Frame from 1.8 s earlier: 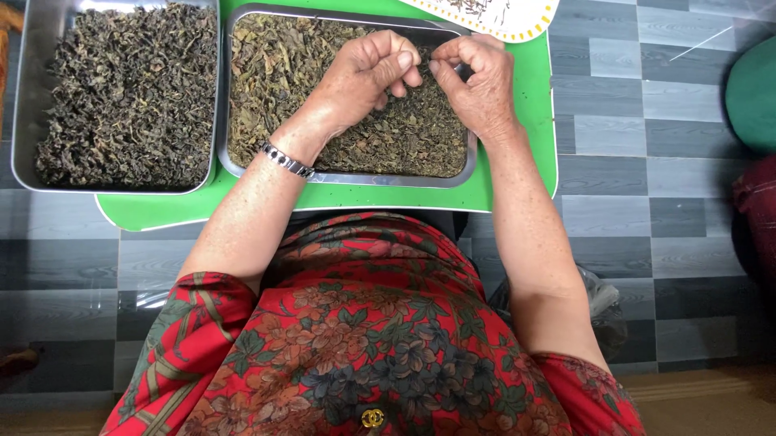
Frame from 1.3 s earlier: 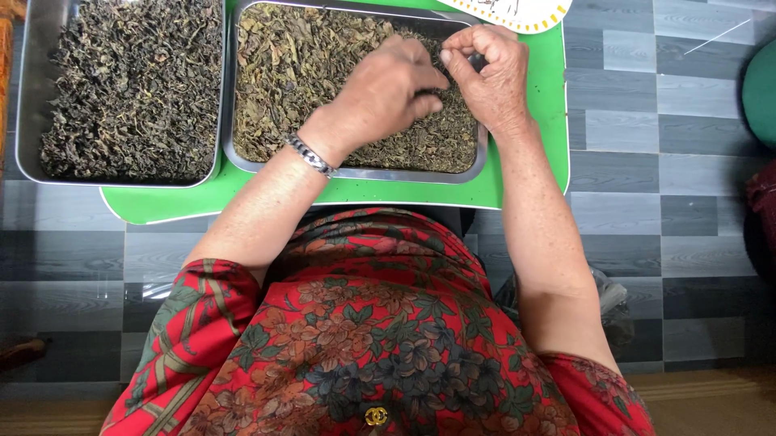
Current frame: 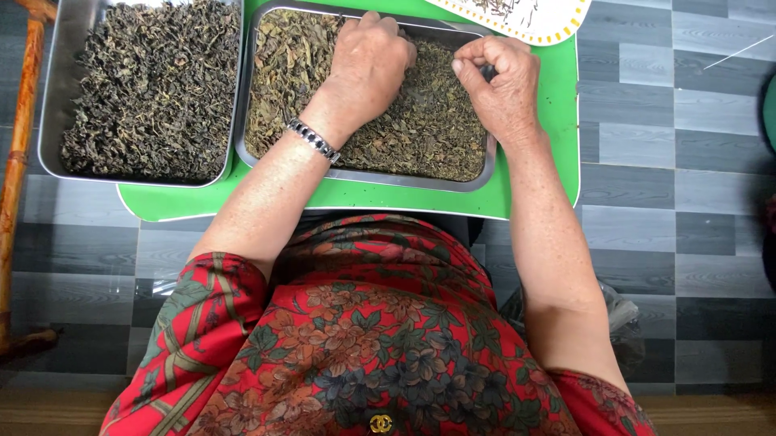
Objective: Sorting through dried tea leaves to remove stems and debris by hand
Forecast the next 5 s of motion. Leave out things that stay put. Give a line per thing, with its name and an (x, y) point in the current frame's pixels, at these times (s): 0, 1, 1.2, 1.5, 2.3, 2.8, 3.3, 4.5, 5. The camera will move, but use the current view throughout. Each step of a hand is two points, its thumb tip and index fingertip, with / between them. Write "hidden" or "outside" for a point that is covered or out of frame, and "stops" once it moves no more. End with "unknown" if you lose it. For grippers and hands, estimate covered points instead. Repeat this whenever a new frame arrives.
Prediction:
small dried tea leaf piece: hidden hidden hidden (420, 42) (406, 34) (408, 40) (415, 46) hidden hidden
left hand: (388, 62)/(407, 63) (417, 56)/(409, 65) (397, 68)/(403, 70) (420, 42)/(419, 50) (405, 36)/(416, 38) (409, 39)/(414, 51) (415, 46)/(411, 54) (359, 96)/(360, 94) (419, 98)/(403, 102)

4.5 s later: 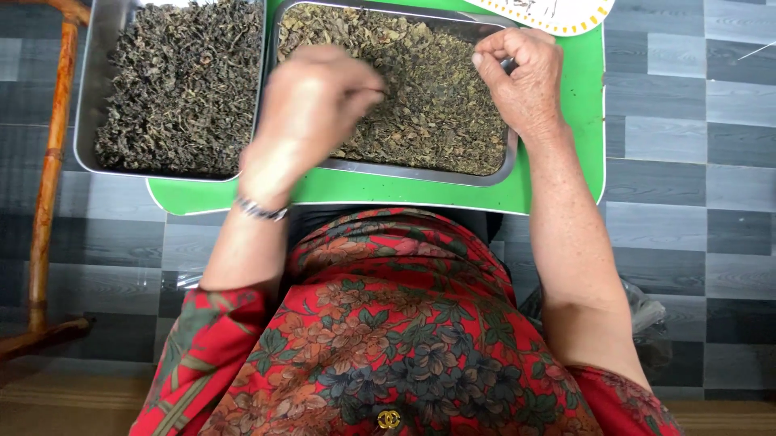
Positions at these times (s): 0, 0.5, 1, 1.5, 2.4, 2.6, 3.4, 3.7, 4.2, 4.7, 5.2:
left hand: (377, 90)/(379, 88) (437, 93)/(420, 97) (426, 52)/(433, 57) (415, 52)/(417, 47) (438, 53)/(429, 74) (440, 59)/(437, 79) (440, 58)/(439, 76) (444, 62)/(444, 78) (431, 64)/(421, 70) (409, 82)/(416, 87) (440, 123)/(439, 135)
right hand: (473, 52)/(476, 56) (472, 57)/(475, 60) (471, 55)/(475, 58) (472, 57)/(475, 59) (472, 58)/(476, 60) (472, 57)/(476, 58) (457, 65)/(462, 51) (450, 66)/(453, 63) (473, 56)/(476, 53) (465, 79)/(466, 65) (464, 77)/(465, 65)

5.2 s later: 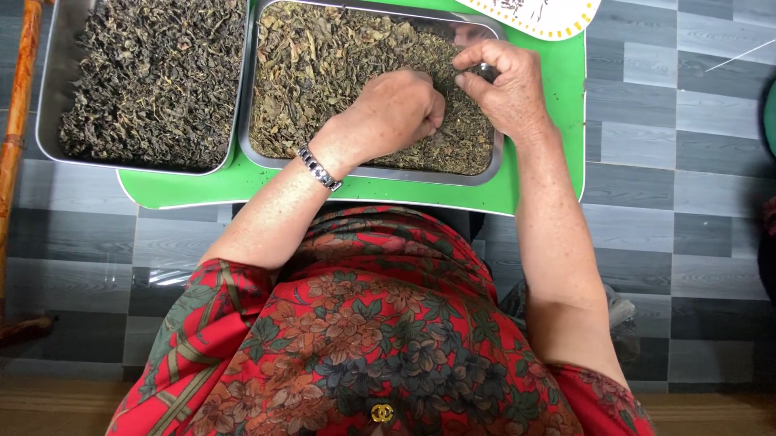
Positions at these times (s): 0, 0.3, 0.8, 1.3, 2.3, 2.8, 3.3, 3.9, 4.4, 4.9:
small dried tea leaf piece: hidden hidden hidden hidden hidden hidden hidden (401, 89) (385, 70) (398, 84)
left hand: (428, 121)/(428, 133) (420, 100)/(422, 109) (417, 98)/(421, 104) (416, 82)/(419, 93) (399, 120)/(399, 120) (395, 132)/(408, 122) (412, 101)/(408, 107) (400, 87)/(406, 83) (383, 72)/(388, 50) (403, 74)/(392, 47)
right hand: (453, 76)/(455, 63) (456, 74)/(455, 64) (455, 72)/(455, 63) (453, 69)/(453, 64) (453, 71)/(452, 65) (452, 71)/(453, 66) (452, 71)/(452, 66) (454, 72)/(453, 66) (454, 73)/(454, 67) (432, 76)/(430, 72)

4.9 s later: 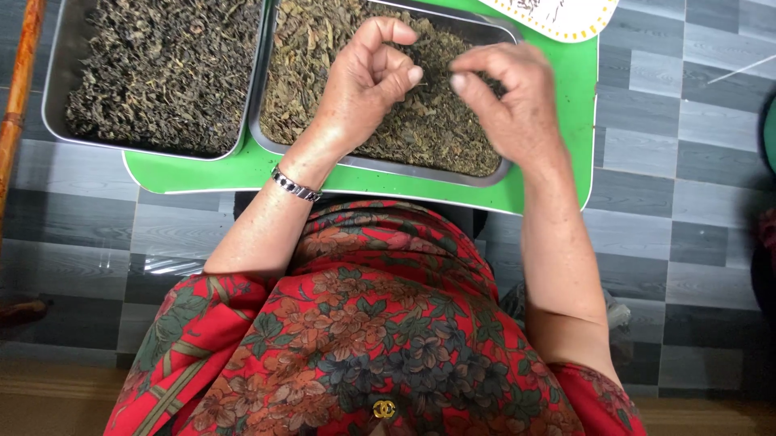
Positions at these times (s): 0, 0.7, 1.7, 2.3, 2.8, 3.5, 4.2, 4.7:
small dried tea leaf piece: (414, 79) (430, 99) hidden hidden hidden hidden hidden hidden
left hand: (421, 70)/(412, 42) (417, 76)/(425, 62) (170, 72)/(160, 69) (219, 95)/(217, 88) (296, 115)/(300, 111) (299, 121)/(302, 117) (443, 113)/(433, 110) (416, 110)/(415, 113)
right hand: (451, 73)/(447, 69) (444, 92)/(438, 107) (473, 145)/(473, 136) (435, 117)/(433, 83) (453, 81)/(452, 78) (460, 80)/(457, 85) (445, 114)/(448, 112) (438, 114)/(440, 110)

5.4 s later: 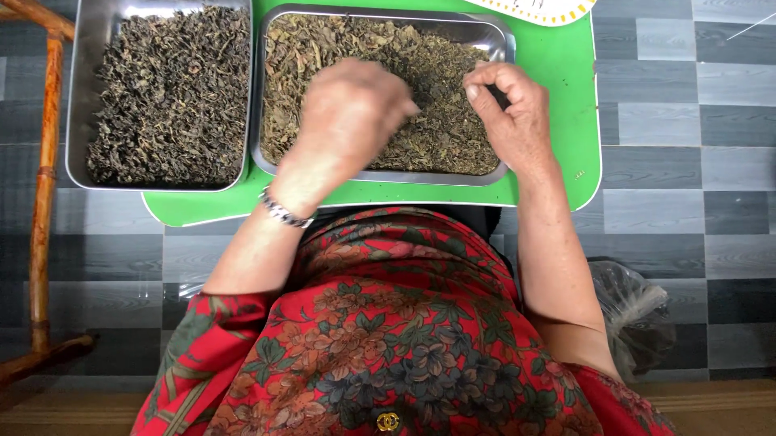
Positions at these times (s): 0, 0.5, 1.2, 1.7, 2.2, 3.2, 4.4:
left hand: (417, 103)/(407, 104) (421, 88)/(419, 89) (431, 135)/(442, 122) (439, 93)/(434, 99) (421, 79)/(428, 67) (412, 75)/(426, 60) (154, 77)/(161, 62)

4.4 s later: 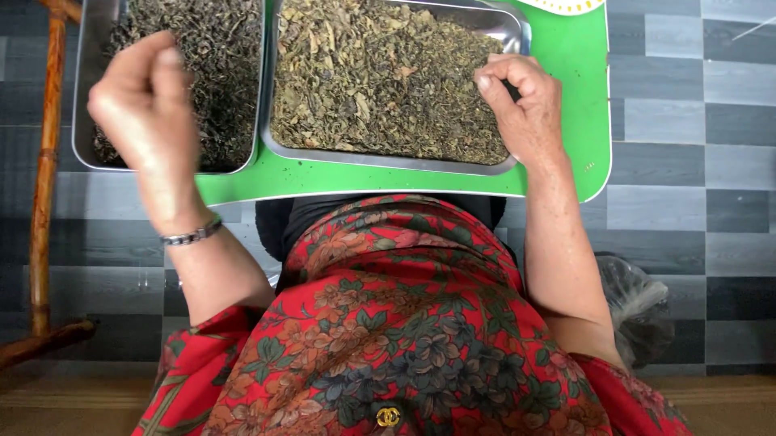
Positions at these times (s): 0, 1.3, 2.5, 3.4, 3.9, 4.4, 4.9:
left hand: (164, 49)/(171, 34) (441, 69)/(433, 84) (401, 67)/(399, 86) (165, 82)/(155, 81) (321, 120)/(321, 121) (303, 130)/(315, 138) (305, 127)/(319, 134)
right hand: (478, 77)/(477, 80) (476, 76)/(476, 78) (474, 77)/(475, 79) (449, 102)/(446, 98) (443, 101)/(438, 101) (436, 117)/(429, 104) (441, 93)/(438, 99)

